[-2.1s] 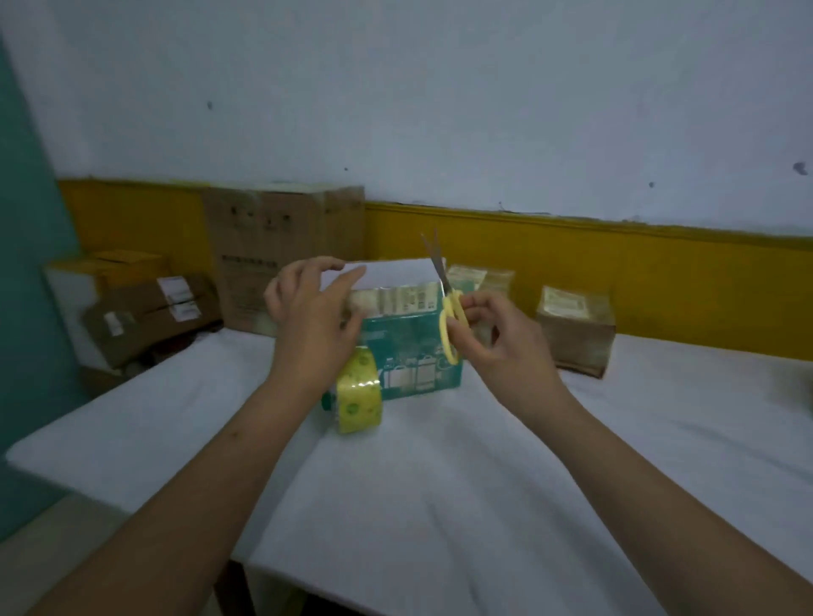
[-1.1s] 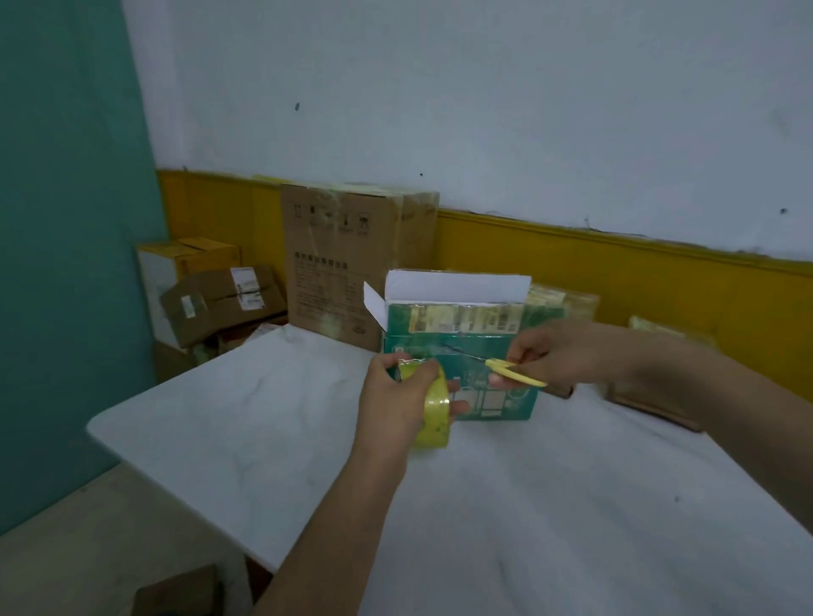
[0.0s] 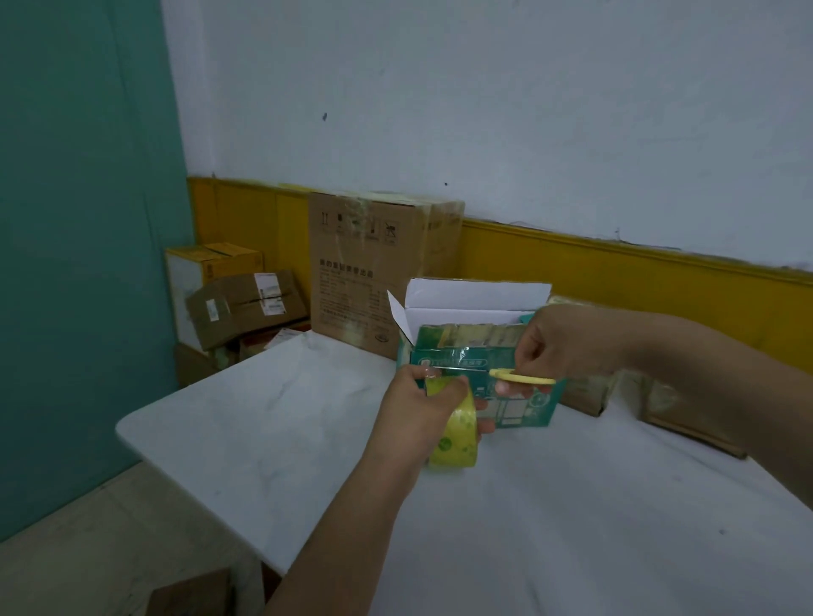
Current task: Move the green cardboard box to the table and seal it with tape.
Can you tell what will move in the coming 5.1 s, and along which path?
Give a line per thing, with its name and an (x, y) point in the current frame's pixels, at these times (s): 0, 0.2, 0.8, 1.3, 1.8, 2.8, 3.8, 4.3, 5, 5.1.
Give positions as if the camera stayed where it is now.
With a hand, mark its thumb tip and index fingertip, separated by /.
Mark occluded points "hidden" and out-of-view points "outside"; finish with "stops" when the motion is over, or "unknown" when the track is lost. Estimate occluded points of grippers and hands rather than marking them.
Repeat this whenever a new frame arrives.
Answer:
yellow tape roll: (451, 422) (445, 437) (442, 444) (366, 550) outside outside hidden hidden hidden hidden
yellow-handled scissors: (502, 375) (498, 358) (537, 480) stops
left hand: (468, 374)/(452, 367) (467, 384)/(457, 382) (453, 411)/(448, 386) (394, 493)/(384, 431) (350, 583)/(329, 512) (403, 309)/(368, 279) (413, 314)/(446, 312) (421, 314)/(400, 277) (419, 324)/(443, 326) (427, 326)/(447, 316)
right hand: (494, 382)/(521, 390) (491, 370)/(515, 382) (515, 438)/(537, 453) (397, 453)/(398, 475) (370, 546)/(381, 566) (451, 312)/(473, 272) (447, 342)/(445, 337) (519, 313)/(545, 277) (537, 315)/(514, 309) (533, 314)/(509, 312)

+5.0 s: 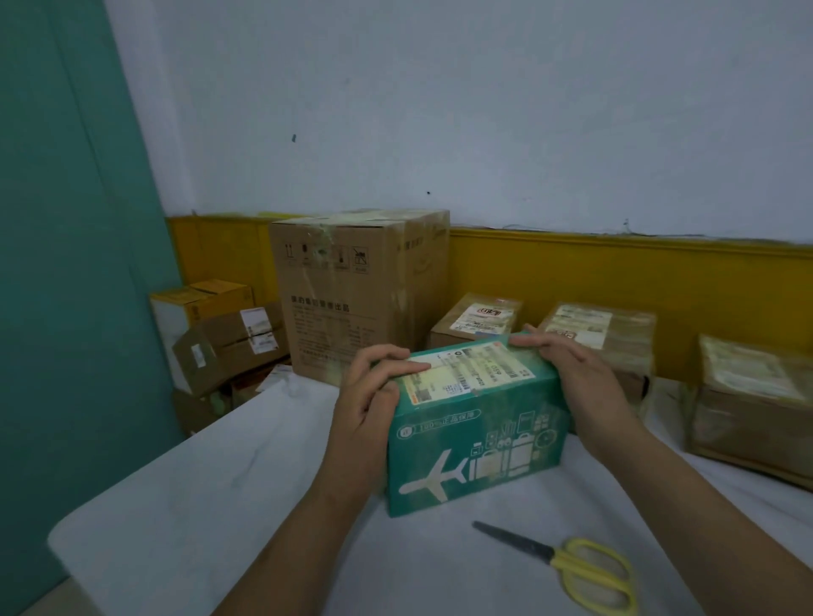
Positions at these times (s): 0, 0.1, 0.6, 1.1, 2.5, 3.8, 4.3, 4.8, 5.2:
green cardboard box: (476, 423) (477, 428) (471, 439) (466, 437) (464, 446) (464, 446) (464, 446) (467, 433) (416, 528)
yellow tape roll: hidden hidden hidden hidden outside (509, 365) (533, 311) (549, 301) (464, 348)
left hand: (392, 375)/(424, 371) (401, 379)/(427, 360) (443, 411)/(446, 375) (455, 422)/(443, 374) outside (543, 253)/(532, 264) (476, 230)/(487, 258) (485, 413)/(469, 339) (418, 513)/(457, 421)
right hand: (541, 340)/(512, 338) (536, 340)/(505, 341) (499, 360)/(466, 360) (494, 365)/(463, 359) outside (553, 213)/(567, 239) (582, 181)/(599, 200) (589, 164)/(592, 185) (469, 174)/(486, 208)

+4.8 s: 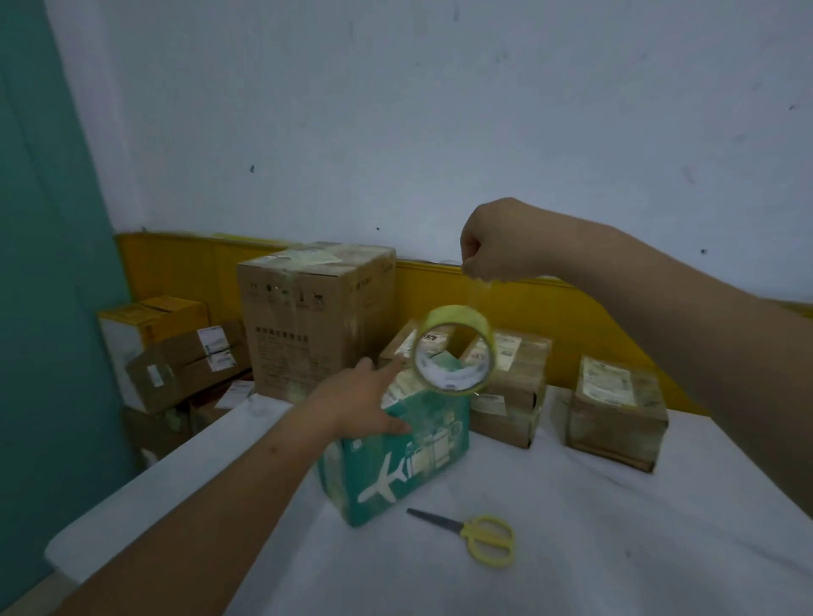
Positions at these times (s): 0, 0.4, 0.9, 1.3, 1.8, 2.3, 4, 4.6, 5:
green cardboard box: (400, 445) (361, 511) (363, 515) (368, 507) (367, 513) (372, 507) (361, 493) (358, 492) (353, 473)
yellow tape roll: (455, 351) (392, 394) (411, 399) (408, 394) (396, 403) (383, 397) (189, 508) (211, 530) (248, 543)
left hand: (415, 428)/(406, 369) (364, 503)/(392, 437) (391, 412)/(363, 436) (382, 388)/(381, 388) (377, 385)/(394, 357) (372, 375)/(375, 379) (220, 454)/(303, 425) (237, 481)/(259, 392) (288, 476)/(287, 471)
right hand: (477, 263)/(481, 274) (394, 284)/(405, 303) (428, 313)/(433, 326) (437, 323)/(441, 339) (476, 384)/(491, 413) (474, 419)/(483, 440) (408, 388)/(414, 396) (253, 434)/(257, 413) (272, 462)/(296, 402)

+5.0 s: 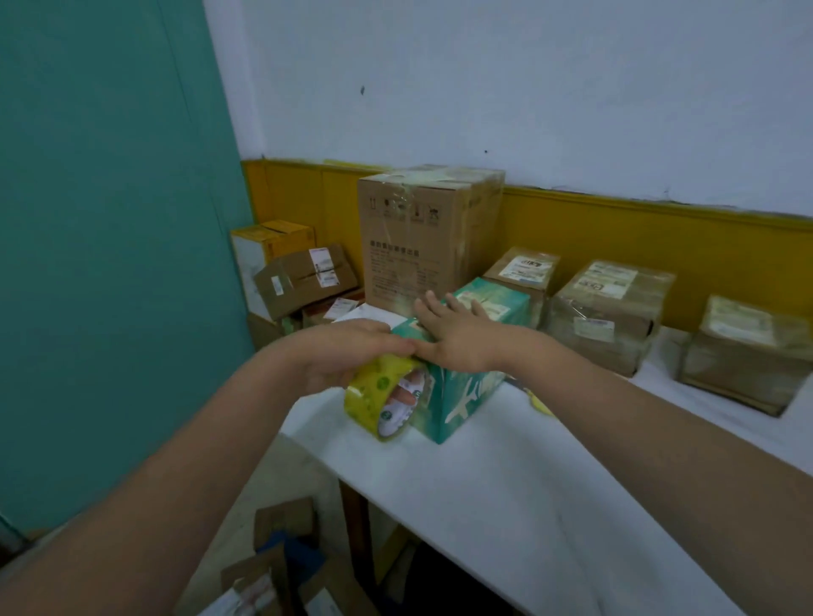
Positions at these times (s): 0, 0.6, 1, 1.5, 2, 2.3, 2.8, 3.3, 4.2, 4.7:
green cardboard box: (464, 366) (455, 335) stops
yellow tape roll: (386, 396) (437, 416) (442, 418) (449, 419) (450, 420) (453, 422) (455, 423) (475, 442) (458, 537) (470, 614)
yellow-handled scissors: (533, 399) (533, 399) (533, 356) (549, 398) (528, 389) (498, 368) (508, 398) (602, 455) stops
left hand: (420, 349)/(414, 350) (450, 357)/(442, 358) (449, 366)/(426, 372) (451, 369)/(455, 369) (455, 364)/(460, 371) (449, 368)/(460, 374) (460, 377)/(467, 382) (488, 401)/(497, 403) (496, 542)/(467, 456) (503, 581)/(472, 503)
right hand: (401, 341)/(416, 300) (555, 328)/(548, 337) (546, 363)/(551, 371) (561, 404)/(581, 412) (523, 402)/(549, 422) (491, 381)/(506, 401) (500, 423)/(504, 406) (605, 460)/(629, 454) (488, 495)/(490, 501) (491, 540)/(494, 542)

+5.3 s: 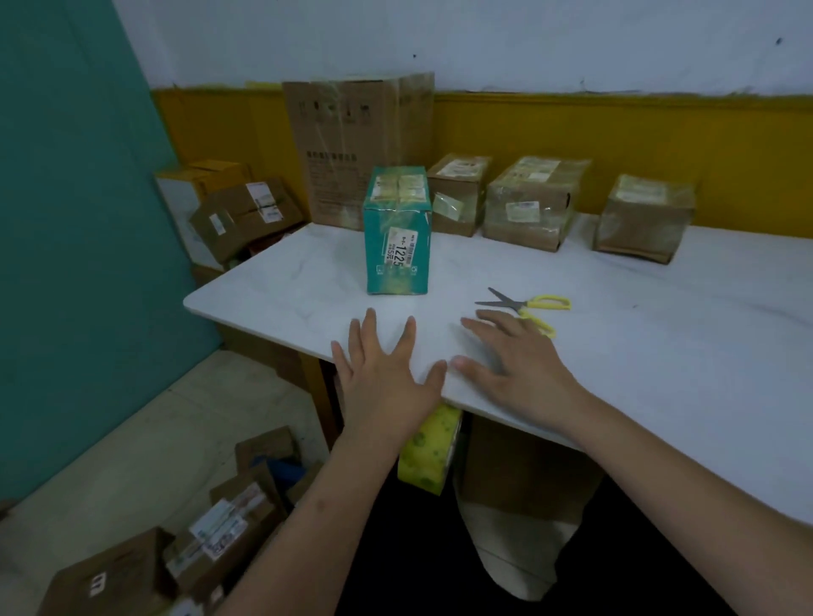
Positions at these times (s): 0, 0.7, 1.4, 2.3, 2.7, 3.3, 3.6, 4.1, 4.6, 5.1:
green cardboard box: (398, 230) (398, 230) (409, 232) (524, 214) (513, 195) (534, 197) (530, 200) (483, 217) (433, 235) (433, 235)
left hand: (443, 356)/(409, 311) (382, 181)/(394, 171) (374, 176)/(400, 182) (521, 188)/(490, 140) (521, 172)/(458, 140) (536, 198)/(503, 123) (540, 210)/(508, 116) (458, 191)/(446, 164) (370, 237)/(364, 221) (457, 393)/(452, 407)
right hand: (450, 357)/(462, 318) (419, 197)/(416, 176) (413, 223)/(414, 191) (534, 192)/(527, 183) (500, 213)/(573, 108) (542, 228)/(557, 115) (541, 232)/(544, 122) (534, 208)/(534, 162) (505, 190)/(497, 178) (418, 282)/(412, 282)

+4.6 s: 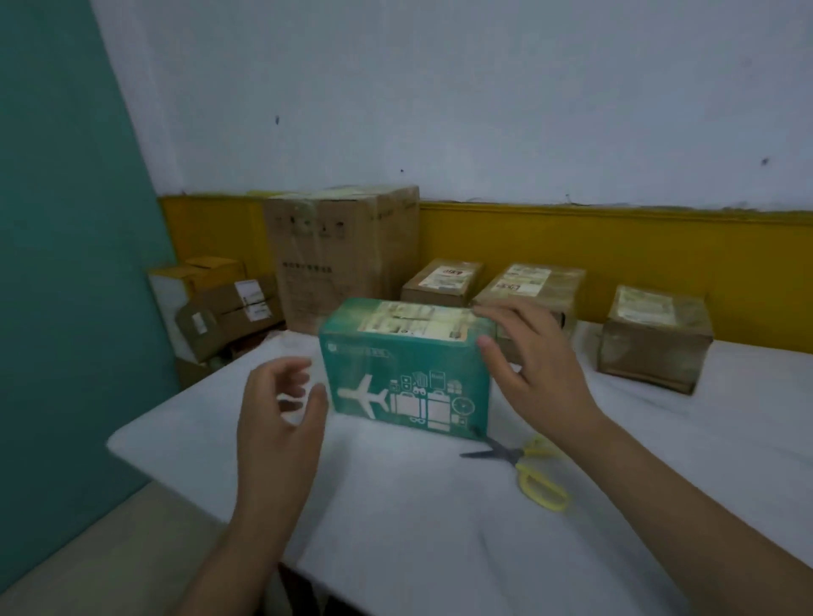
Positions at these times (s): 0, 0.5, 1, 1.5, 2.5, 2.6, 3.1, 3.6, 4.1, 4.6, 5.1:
green cardboard box: (409, 366) (409, 366) (409, 366) (409, 366) (409, 366) (409, 366) (399, 362) (410, 342) (440, 288) (461, 332) (445, 366)
yellow tape roll: hidden outside outside (380, 476) (430, 437) (424, 420) (424, 421) (418, 423) (414, 416) (378, 362) (392, 315)
left hand: (320, 382)/(311, 365) outside (398, 603)/outside (429, 394)/(437, 417) (441, 371)/(417, 328) (443, 367)/(416, 324) (446, 378)/(402, 336) (431, 399)/(415, 381) (435, 351)/(435, 376) (372, 372)/(369, 347) (386, 333)/(385, 322)
right hand: (481, 330)/(474, 310) (370, 452)/(364, 448) (355, 545)/(346, 572) (435, 385)/(433, 380) (475, 329)/(467, 301) (470, 278)/(465, 264) (427, 351)/(429, 306) (433, 322)/(448, 279) (500, 258)/(484, 274) (520, 317)/(490, 341) (475, 348)/(458, 355)

